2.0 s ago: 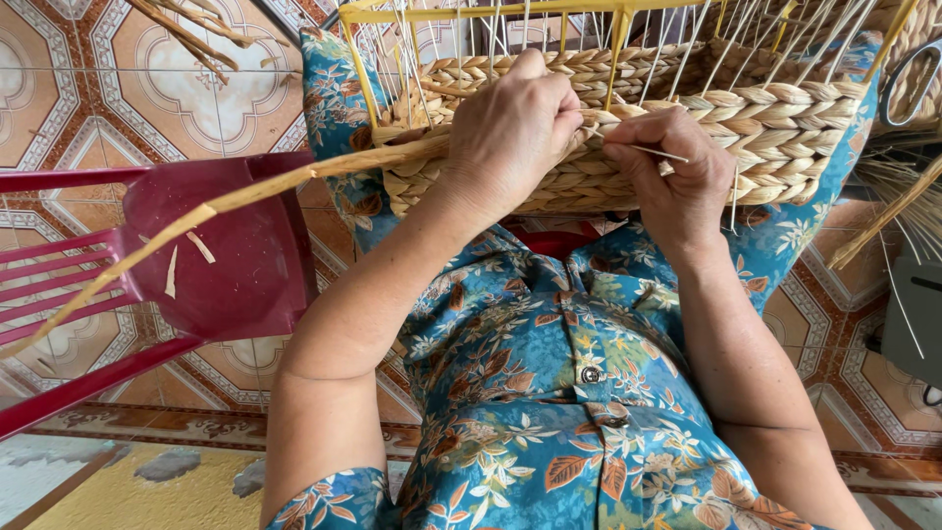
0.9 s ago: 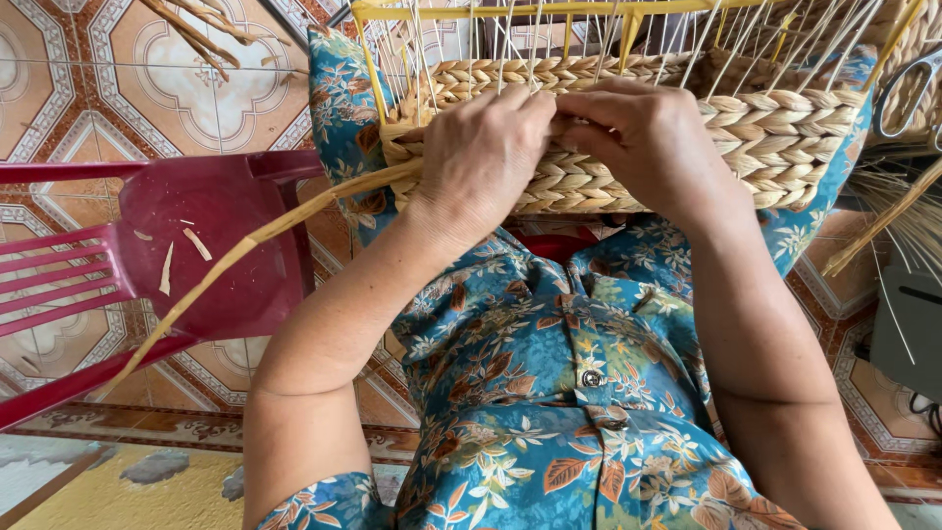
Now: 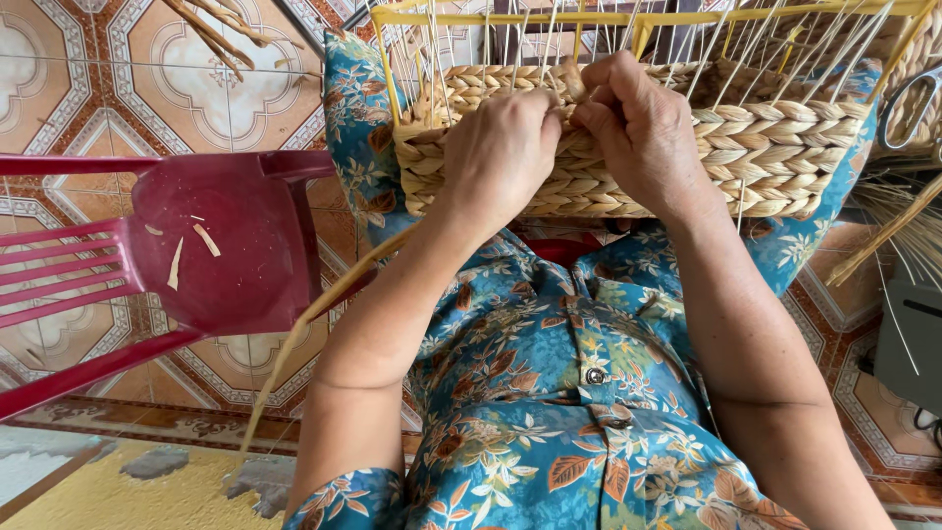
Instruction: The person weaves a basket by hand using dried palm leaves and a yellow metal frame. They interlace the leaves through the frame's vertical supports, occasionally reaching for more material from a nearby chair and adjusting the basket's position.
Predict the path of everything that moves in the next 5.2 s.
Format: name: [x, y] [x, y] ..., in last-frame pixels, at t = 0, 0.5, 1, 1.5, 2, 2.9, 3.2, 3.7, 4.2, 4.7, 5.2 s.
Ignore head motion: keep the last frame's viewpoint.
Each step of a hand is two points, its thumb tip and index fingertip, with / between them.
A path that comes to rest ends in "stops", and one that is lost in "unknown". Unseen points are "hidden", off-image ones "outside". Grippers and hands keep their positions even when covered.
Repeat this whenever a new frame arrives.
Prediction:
woven basket with yellow metal frame: [626, 118] [628, 118] [627, 117] [632, 115] [648, 114] [649, 111] [653, 112] [637, 100] [635, 99] [645, 101] [650, 109]
long dried palm leaf strand: [316, 309] [424, 239] [531, 169] [237, 202] [293, 7] [236, 183] [194, 163] [245, 192] [248, 202] [234, 226] [272, 374]
left hand: [550, 111]/[544, 122] [559, 143]/[558, 119] [527, 138]/[506, 124] [526, 129]/[524, 123] [511, 99]/[492, 87] [489, 116]/[451, 105] [475, 127]/[445, 119] [493, 114]/[497, 96] [512, 124]/[499, 118] [484, 87]/[484, 107] [530, 115]/[526, 110]
right hand: [582, 102]/[591, 89] [578, 98]/[566, 100] [566, 93]/[585, 92] [575, 89]/[585, 81] [541, 107]/[546, 99] [548, 107]/[560, 97] [546, 97]/[562, 85] [524, 129]/[516, 91] [524, 133]/[514, 94] [526, 94]/[532, 83] [541, 80]/[535, 81]

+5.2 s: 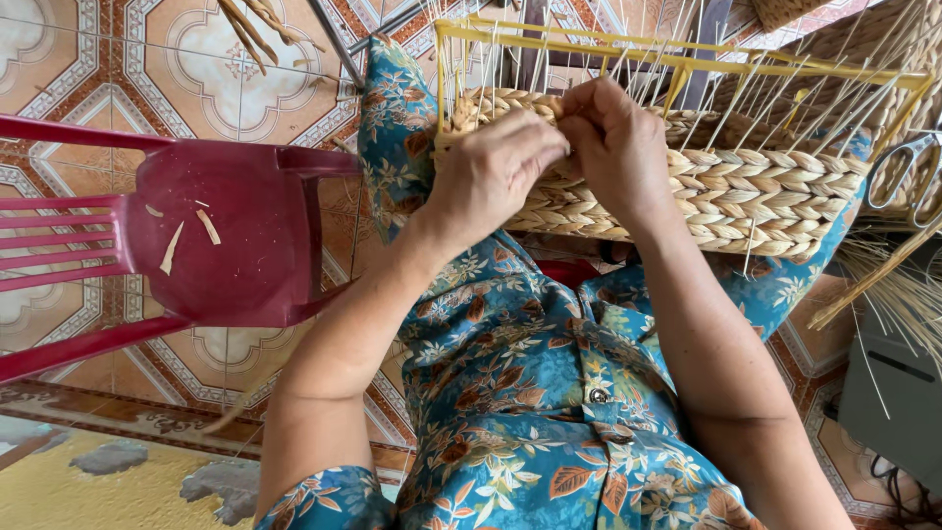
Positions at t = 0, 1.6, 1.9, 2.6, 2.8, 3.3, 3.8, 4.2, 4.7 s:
woven basket with yellow metal frame: [670, 155] [649, 142] [649, 131] [565, 135] [542, 141] [610, 112] [627, 138] [624, 122] [637, 114]
long dried palm leaf strand: [272, 368] [386, 274] stops
tied bundle of dried leaves: hidden hidden hidden hidden [432, 389] [432, 389] [432, 389] [442, 397] [398, 393]
left hand: [559, 147]/[556, 142] outside outside [363, 252]/[365, 244] [385, 302]/[389, 299] [365, 351]/[368, 349] [382, 389]/[392, 392] [411, 366]/[390, 362] [378, 357]/[363, 368]
right hand: [572, 117]/[567, 117] [718, 173]/[709, 170] [719, 176]/[712, 175] [695, 177]/[676, 163] [660, 179]/[641, 163] [724, 149]/[714, 133] [703, 147]/[693, 138] [703, 139]/[693, 138] [731, 131]/[719, 126]

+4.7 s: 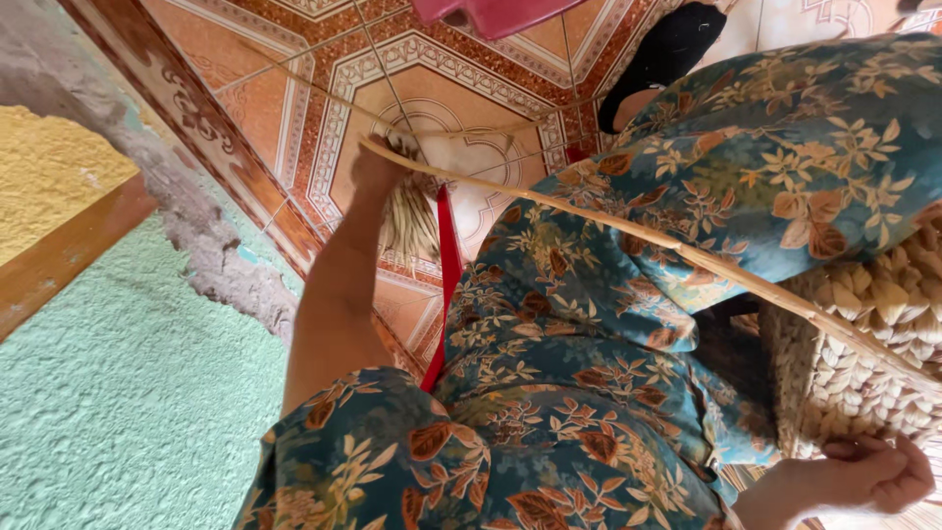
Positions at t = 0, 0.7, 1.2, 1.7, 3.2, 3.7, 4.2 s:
woven basket with yellow metal frame: [868, 353] [831, 342] [827, 348] [835, 376] [866, 344] [858, 395] [858, 395]
thin dried palm leaf strand: [427, 134] [427, 134] [427, 134] [429, 135] [760, 304] [728, 425] [744, 324]
tied bundle of dried leaves: [408, 206] [289, 143] [309, 140] [331, 53] stops
left hand: [419, 149]/[388, 133] [259, 72]/[241, 55] [289, 57]/[278, 55] [481, 149]/[480, 133] [739, 412]/[771, 426] outside outside
right hand: [898, 455]/[901, 447] [872, 456]/[853, 445] [866, 459]/[848, 440] [892, 454]/[879, 438] [871, 493]/[856, 483] outside [857, 520]/outside

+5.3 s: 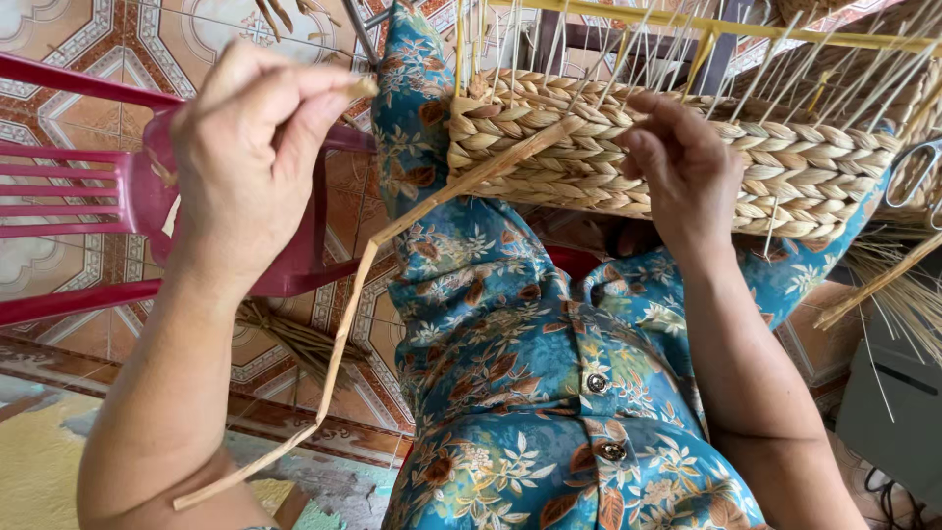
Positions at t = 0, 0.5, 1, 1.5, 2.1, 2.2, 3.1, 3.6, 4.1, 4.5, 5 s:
woven basket with yellow metal frame: [692, 132] [714, 146] [707, 145] [701, 138] [682, 140] [681, 142] [679, 136] [693, 136] [685, 136] stops
long dried palm leaf strand: [375, 243] [361, 356] [358, 375] [370, 380] [356, 371] [355, 366] [301, 82] [419, 91] [316, 147] [322, 197] [332, 192]
thin dried palm leaf strand: [361, 88] [404, 121] [398, 106] [407, 73] [394, 97] [387, 99] [473, 95] [385, 119] [487, 128] [518, 118] [385, 190]
left hand: [366, 108]/[367, 96] [568, 94]/[554, 92] [562, 107]/[557, 86] [558, 105]/[543, 105] [514, 116]/[523, 104] [514, 105]/[519, 100] [474, 119]/[470, 106] [546, 78]/[543, 78] [474, 97]/[449, 86] [489, 109]/[465, 106] [517, 132]/[498, 117]
right hand: [627, 132]/[628, 107] [598, 92]/[604, 81] [594, 111]/[605, 116] [573, 124]/[582, 122] [594, 42]/[591, 49] [585, 59]/[582, 63] [545, 79]/[550, 66] [565, 74]/[566, 68] [545, 86]/[545, 80] [542, 73]/[551, 74] [542, 73]/[553, 75]

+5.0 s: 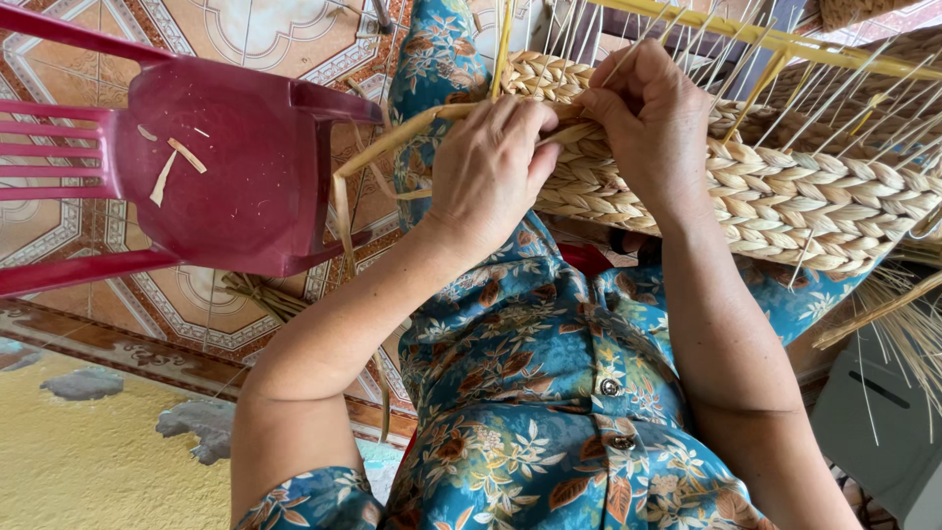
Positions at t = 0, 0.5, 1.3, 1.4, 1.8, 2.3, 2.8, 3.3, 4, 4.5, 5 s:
long dried palm leaf strand: [341, 174] [337, 162] [314, 149] [315, 149] [313, 140] [247, 59] [270, 29] [300, 137] [363, 155] [240, 174] [464, 22]
thin dried palm leaf strand: [412, 194] [413, 181] [427, 152] [423, 153] [355, 130] [230, 88] outside [403, 89] [405, 111] [250, 201] [428, 145]
left hand: [557, 144]/[540, 128] [557, 132]/[548, 112] [569, 109]/[570, 96] [567, 101]/[570, 88] [550, 93]/[549, 78] [548, 102]/[515, 91] [560, 29]/[566, 42] [538, 88]/[557, 86] [405, 137]/[397, 76] [471, 136]/[456, 122] [367, 93]/[356, 86]
right hand: [592, 83]/[605, 88] [589, 84]/[606, 88] [598, 85]/[601, 82] [600, 84]/[600, 77] [598, 103]/[589, 82] [575, 82]/[577, 83] [581, 80]/[579, 75] [574, 75]/[561, 75] [557, 79]/[570, 73] [533, 118]/[532, 89] [536, 87]/[543, 85]

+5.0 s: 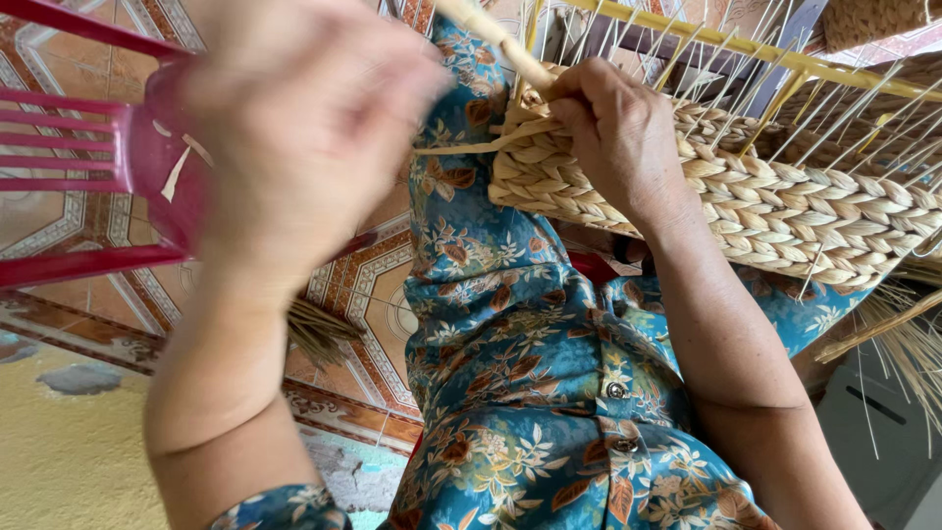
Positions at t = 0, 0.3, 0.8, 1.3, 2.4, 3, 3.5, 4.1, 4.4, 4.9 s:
woven basket with yellow metal frame: [724, 168] [724, 167] [726, 166] [722, 170] [721, 166] [664, 157] [686, 151] [690, 193] [729, 199] [824, 208]
long dried palm leaf strand: [486, 29] [570, 39] [396, 33] [389, 69] [313, 220] [470, 160] [437, 196] stops
thin dried palm leaf strand: [449, 149] [459, 153] [362, 124] [362, 125] outside outside [454, 84] [411, 84] hidden hidden
left hand: [405, 93]/[394, 85] [553, 81]/[566, 82] [510, 100]/[495, 76] [517, 146]/[486, 109] [513, 55]/[530, 39] [447, 39]/[477, 48] [353, 51]/[363, 63] [280, 129]/[270, 108] [450, 166]/[439, 143] [684, 245]/[688, 179]
right hand: [558, 95]/[566, 93] [578, 88]/[583, 76] [566, 92]/[556, 91] [588, 66]/[586, 63] [538, 66]/[541, 59] [550, 65]/[532, 39] [705, 129]/[696, 129] [869, 249]/[850, 253] [871, 281]/[877, 271] [868, 311]/[897, 292]

